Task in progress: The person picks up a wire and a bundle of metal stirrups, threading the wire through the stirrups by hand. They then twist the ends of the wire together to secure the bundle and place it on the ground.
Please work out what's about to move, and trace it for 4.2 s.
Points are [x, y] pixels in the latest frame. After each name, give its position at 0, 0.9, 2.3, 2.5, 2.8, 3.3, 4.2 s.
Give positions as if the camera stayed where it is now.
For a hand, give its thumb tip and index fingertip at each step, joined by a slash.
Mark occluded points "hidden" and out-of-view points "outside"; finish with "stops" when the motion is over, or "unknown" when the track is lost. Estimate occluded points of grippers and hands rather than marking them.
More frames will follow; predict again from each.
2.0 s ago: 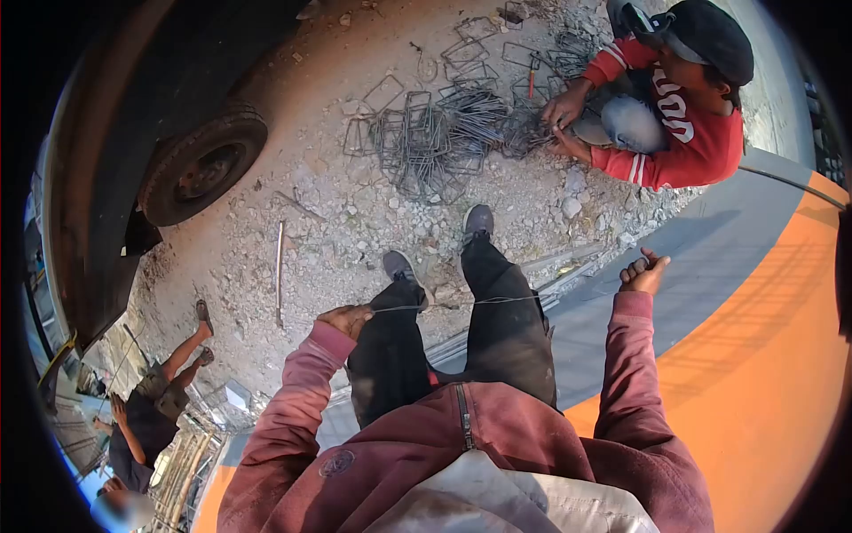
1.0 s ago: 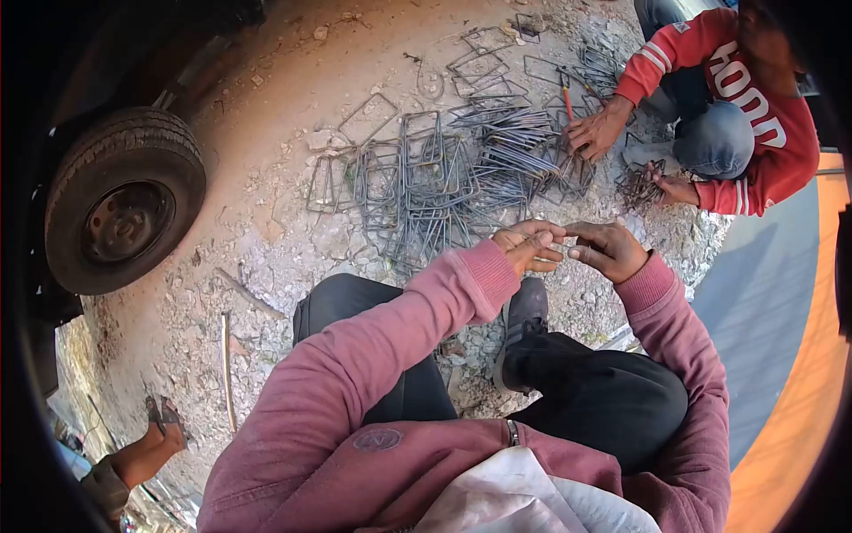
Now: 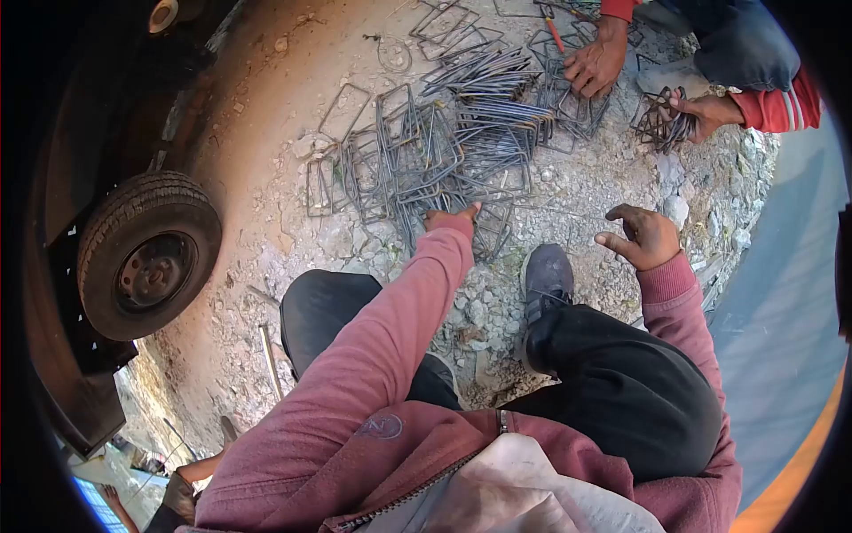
thin tie wire: [566, 211] [591, 176] [529, 255] [545, 250] [568, 220] [568, 260] [562, 233]
bundle of metal stirrups: [439, 197] [470, 258] [549, 227] [539, 228] [523, 230] [561, 230] [560, 219]
left hand: [469, 207]/[432, 219] [463, 265]/[476, 235] [543, 209]/[554, 216] [540, 225]/[545, 214] [521, 243]/[522, 229] [570, 284]/[574, 250] [508, 185]/[513, 189]
right hand: [599, 242]/[617, 220] [649, 205]/[648, 201] [558, 273]/[569, 276] [562, 263]/[569, 251] [618, 215]/[613, 214] [570, 259]/[556, 247] [602, 257]/[607, 255]

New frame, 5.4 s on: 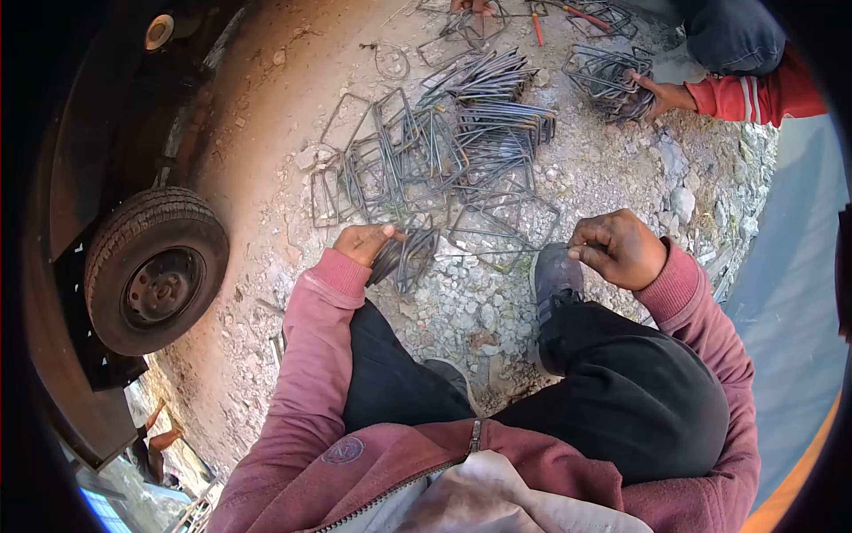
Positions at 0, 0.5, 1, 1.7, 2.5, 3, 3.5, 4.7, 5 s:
thin tie wire: [486, 252] [476, 259] [465, 249] [407, 235] [407, 229] [421, 231] [408, 214] [393, 212] [390, 219]
bundle of metal stirrups: [406, 256] [415, 276] [431, 259] [304, 274] [326, 272] [319, 261] stops
bundle of metal stirrups: [499, 227] [499, 227] [499, 227] [499, 227] [499, 227] [499, 227] [488, 231] [552, 155] [512, 190]
left hand: [393, 226]/[404, 231] [383, 260]/[391, 272] [461, 259]/[470, 257] [308, 282]/[308, 283] [275, 263]/[283, 259] [391, 226]/[414, 223] [386, 219]/[390, 225] [379, 228]/[381, 231] [378, 232]/[382, 235]
right hand: [580, 256]/[581, 250] [583, 239]/[583, 238] [502, 210]/[490, 199] [578, 196]/[577, 194] [595, 207]/[589, 204] [473, 218]/[455, 220] [511, 235]/[508, 204] [575, 178]/[569, 169] [515, 197]/[503, 186]

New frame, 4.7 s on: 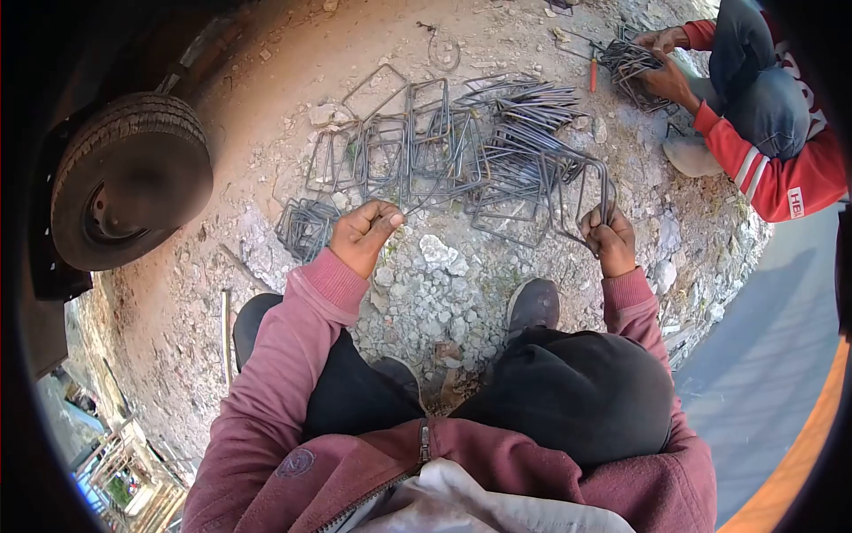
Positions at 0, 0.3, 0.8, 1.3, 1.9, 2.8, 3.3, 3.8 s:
thin tie wire: [419, 205] [414, 211] [421, 227] [468, 226] [476, 236] [417, 212] [389, 222] [409, 224]
bundle of metal stirrups: [586, 203] [523, 218] [508, 233] [581, 210] [506, 220] [402, 249] [388, 223] [388, 223]
bundle of metal stirrups: [516, 171] [516, 171] [516, 171] [516, 171] [516, 171] [516, 171] [516, 171] [513, 202]
left hand: [400, 216]/[399, 220] [398, 220]/[399, 225] [396, 234]/[395, 237] [452, 233]/[442, 237] [469, 235]/[464, 243] [386, 211]/[403, 211] [367, 230]/[380, 234] [390, 224]/[401, 229]
right hand: [595, 230]/[594, 221] [524, 224]/[515, 211] [512, 254]/[511, 245] [570, 221]/[568, 221] [514, 259]/[504, 214] [500, 186]/[477, 168] [514, 200]/[507, 176] [531, 238]/[520, 224]

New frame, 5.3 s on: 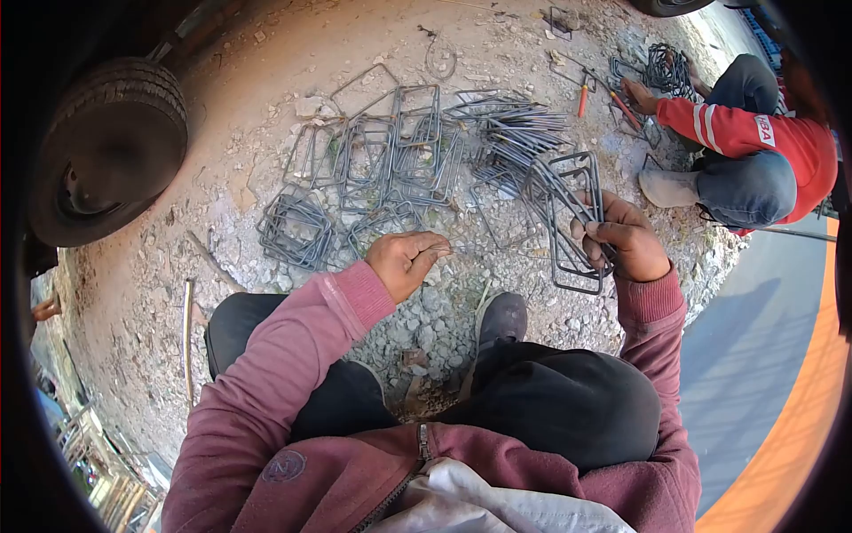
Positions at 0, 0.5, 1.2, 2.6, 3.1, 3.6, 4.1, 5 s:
thin tie wire: [453, 249] [451, 250] [458, 252] [447, 251] [459, 238] [340, 194] [117, 359] [263, 234]
bundle of metal stirrups: [297, 231] [297, 231] [297, 231] [297, 231] [297, 231] [297, 231] [213, 288] [227, 283]
bundle of metal stirrups: [572, 220] [539, 218] [502, 214] [426, 223] [423, 239] [320, 277] hidden hidden
left hand: [436, 251]/[442, 244] [435, 253]/[442, 245] [439, 252]/[448, 246] [448, 252]/[448, 232] [432, 262]/[424, 250] [336, 235]/[357, 249] unknown
right hand: [592, 229]/[577, 199] [570, 251]/[561, 204] [534, 247]/[526, 194] [469, 306]/[447, 242] [478, 221]/[463, 227] [331, 189]/[336, 205] [438, 156]/[438, 141] [443, 182]/[432, 158]

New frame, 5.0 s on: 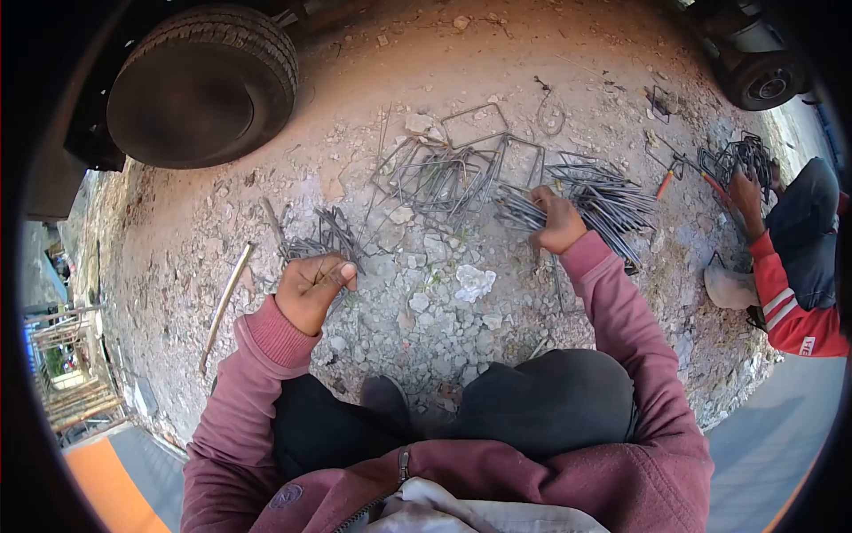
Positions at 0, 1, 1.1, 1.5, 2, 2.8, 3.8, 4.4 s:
thin tie wire: [365, 227] [401, 261] [418, 261] [453, 275] [470, 267] [452, 275] [315, 228] [210, 240]
bundle of metal stirrups: [524, 209] [532, 296] [544, 273] [581, 213] [580, 209] [461, 262] [326, 281] [294, 274]
bundle of metal stirrups: [443, 173] [443, 173] [443, 173] [443, 173] [443, 173] [443, 173] hidden [417, 185]
left hand: [350, 267]/[352, 290] [396, 273]/[394, 282] [410, 274]/[408, 278] [446, 281]/[446, 278] [448, 284]/[468, 266] [461, 284]/[465, 270] [210, 255]/[236, 257] [205, 254]/[223, 272]
right hand: [537, 234]/[532, 208] [540, 307]/[539, 298] [556, 272]/[556, 268] [577, 206]/[576, 202] [569, 208]/[580, 211] [482, 315]/[470, 244] [291, 239]/[306, 245] [446, 198]/[425, 160]

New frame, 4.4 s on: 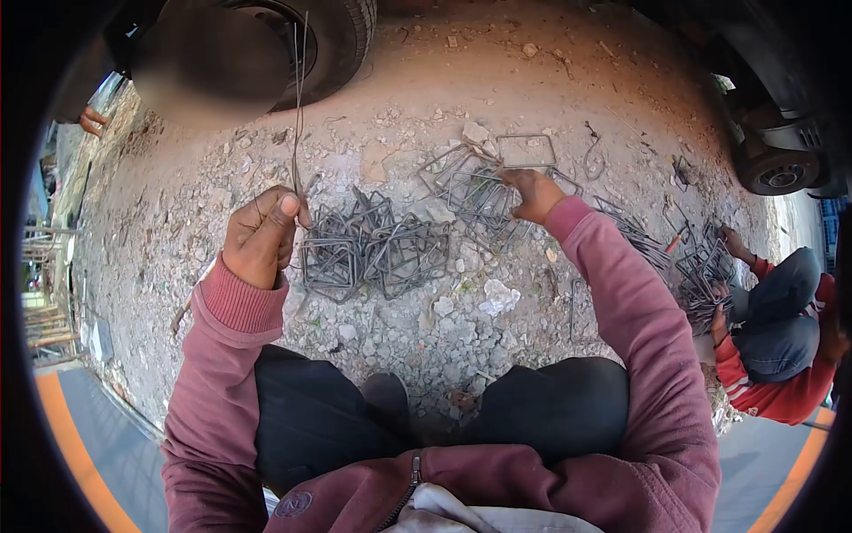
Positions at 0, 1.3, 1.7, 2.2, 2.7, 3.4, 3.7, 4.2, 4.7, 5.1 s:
thin tie wire: [298, 180] [504, 216] [536, 257] [542, 259] [515, 258] [415, 202] [306, 189] [246, 203] [285, 174] [293, 170]
bundle of metal stirrups: [482, 193] [583, 224] [617, 233] [612, 231] [507, 246] [432, 248] [411, 233] stops
bundle of metal stirrups: hidden [465, 177] [465, 177] [465, 177] [465, 177] [465, 177] [465, 177] [464, 180] [494, 198] [512, 196]
left hand: [288, 195]/[301, 224] [486, 223]/[465, 240] [523, 263]/[502, 263] [532, 265]/[512, 267] [514, 267]/[518, 263] [400, 202]/[402, 194] [297, 151]/[305, 192] [234, 166]/[247, 206] [267, 128]/[273, 169] [272, 126]/[278, 166]
right hand: [510, 213]/[500, 173] [613, 220]/[608, 213] [634, 235]/[626, 222] [633, 246]/[633, 243] [551, 277]/[539, 261] [444, 195]/[454, 187] [434, 127]/[426, 106] [475, 193]/[461, 184] [499, 216]/[497, 213] [511, 211]/[512, 202]

